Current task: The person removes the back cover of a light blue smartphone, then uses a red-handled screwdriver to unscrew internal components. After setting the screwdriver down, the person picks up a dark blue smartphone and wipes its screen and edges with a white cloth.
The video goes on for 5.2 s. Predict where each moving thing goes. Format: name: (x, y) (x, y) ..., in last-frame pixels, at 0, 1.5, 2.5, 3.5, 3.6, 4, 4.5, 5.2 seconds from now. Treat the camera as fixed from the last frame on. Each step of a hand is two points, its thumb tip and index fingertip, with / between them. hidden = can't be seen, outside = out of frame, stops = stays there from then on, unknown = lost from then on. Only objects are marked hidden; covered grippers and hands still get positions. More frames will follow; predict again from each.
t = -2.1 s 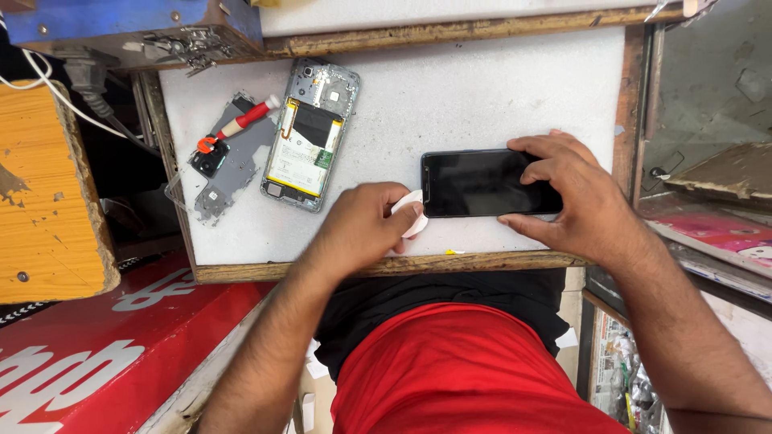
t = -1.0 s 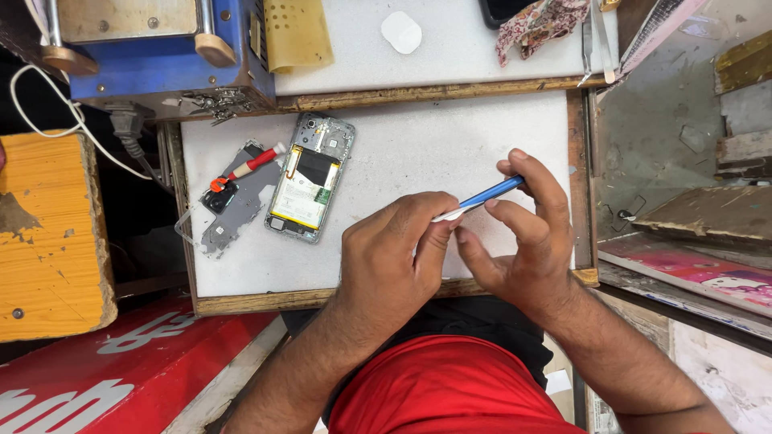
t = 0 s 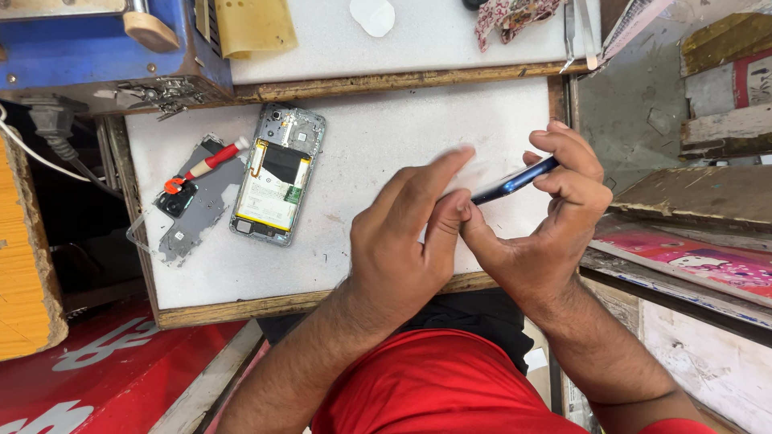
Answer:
dark blue smartphone: (507, 186) (430, 175) (448, 182) (486, 188) (485, 193) (495, 182) (495, 182) (504, 179)
small white cloth-like piece: hidden hidden (357, 191) (437, 179) (463, 184) (482, 183) (481, 185) (525, 183)
left hand: (467, 193)/(466, 159) (416, 181)/(408, 177) (386, 213)/(365, 211) (435, 179)/(445, 163) (440, 182)/(460, 161) (460, 188)/(472, 161) (466, 190)/(471, 164) (499, 177)/(511, 160)
right hand: (466, 190)/(542, 173) (428, 182)/(454, 173) (446, 177)/(470, 151) (561, 176)/(525, 161) (562, 176)/(525, 163) (560, 173)/(521, 162) (560, 173)/(520, 160) (551, 181)/(515, 168)

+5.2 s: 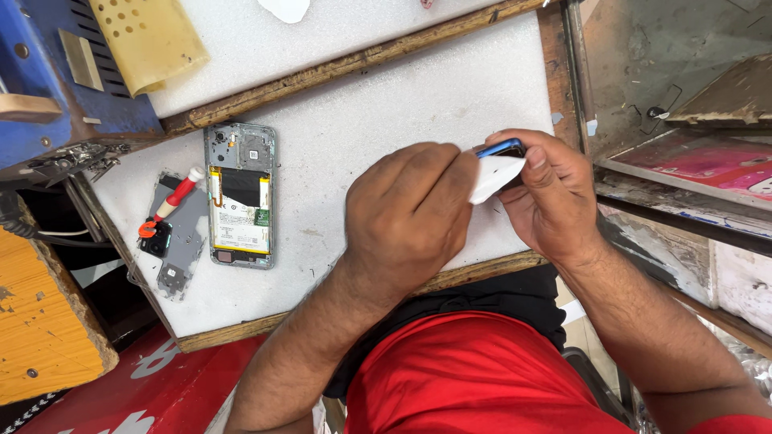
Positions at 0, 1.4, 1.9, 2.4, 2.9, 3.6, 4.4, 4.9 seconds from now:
dark blue smartphone: (476, 169) (421, 179) (403, 191) (396, 208) (378, 200) (354, 190) (383, 206) (381, 217)
small white cloth-like piece: (492, 177) (410, 208) (403, 223) (383, 223) (380, 229) (307, 256) (337, 277) (369, 274)
left hand: (463, 172)/(468, 154) (398, 201)/(397, 171) (376, 214)/(378, 187) (346, 233)/(360, 203) (342, 240)/(347, 225) (317, 233)/(308, 223) (350, 258)/(350, 249) (353, 267)/(351, 243)
right hand: (539, 157)/(497, 145) (467, 163)/(444, 147) (432, 176)/(416, 161) (408, 214)/(375, 183) (366, 226)/(348, 188) (323, 217)/(357, 185) (355, 233)/(389, 222) (346, 241)/(384, 231)

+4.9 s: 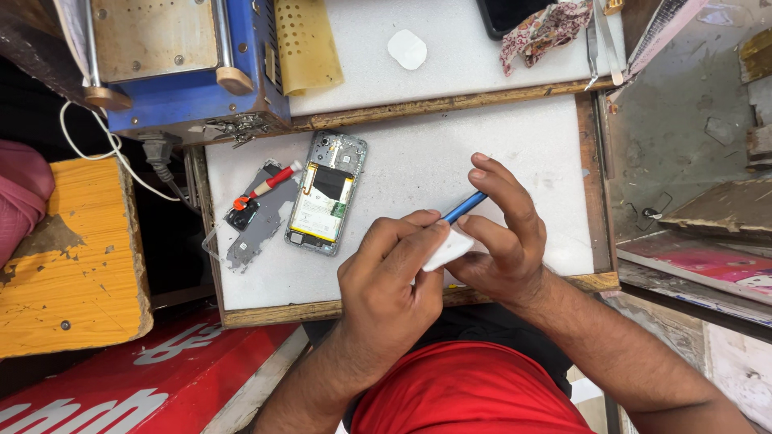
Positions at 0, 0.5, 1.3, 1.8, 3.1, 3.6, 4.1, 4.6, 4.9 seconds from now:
dark blue smartphone: (461, 210) (467, 215) (473, 223) (506, 184) (492, 186) (496, 191) (504, 182) (500, 185) (496, 194)
small white cloth-like piece: (448, 250) (427, 268) (463, 282) (502, 223) (424, 197) (509, 210) (515, 207) (523, 209) (531, 217)
left hand: (431, 246)/(443, 220) (435, 257)/(431, 239) (445, 269)/(459, 256) (477, 222)/(489, 205) (463, 216)/(443, 198) (489, 213)/(490, 190) (495, 200)/(493, 181) (512, 203)/(504, 190) (514, 205)/(509, 204)
right hand: (417, 233)/(466, 218) (429, 238)/(477, 223) (439, 261)/(490, 245) (490, 208)/(535, 199) (531, 200)/(547, 179) (539, 207)/(554, 193) (533, 210)/(539, 186) (540, 202)/(555, 185) (559, 180)/(538, 186)

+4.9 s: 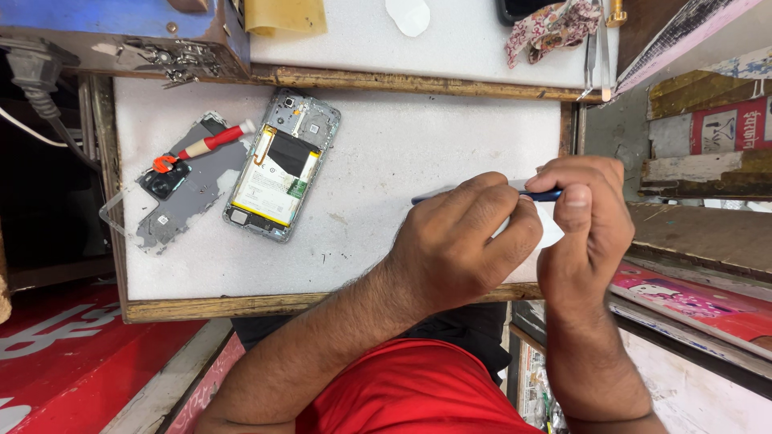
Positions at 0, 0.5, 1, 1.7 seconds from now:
dark blue smartphone: (501, 195) (500, 186) (497, 178) (506, 174)
small white cloth-like piece: (540, 225) (485, 217) (434, 217) (516, 205)
left hand: (522, 210)/(519, 209) (475, 205)/(468, 204) (421, 211)/(418, 209) (496, 191)/(491, 189)
right hand: (572, 190)/(539, 192) (572, 165)/(534, 181) (602, 145)/(557, 165) (567, 145)/(530, 166)

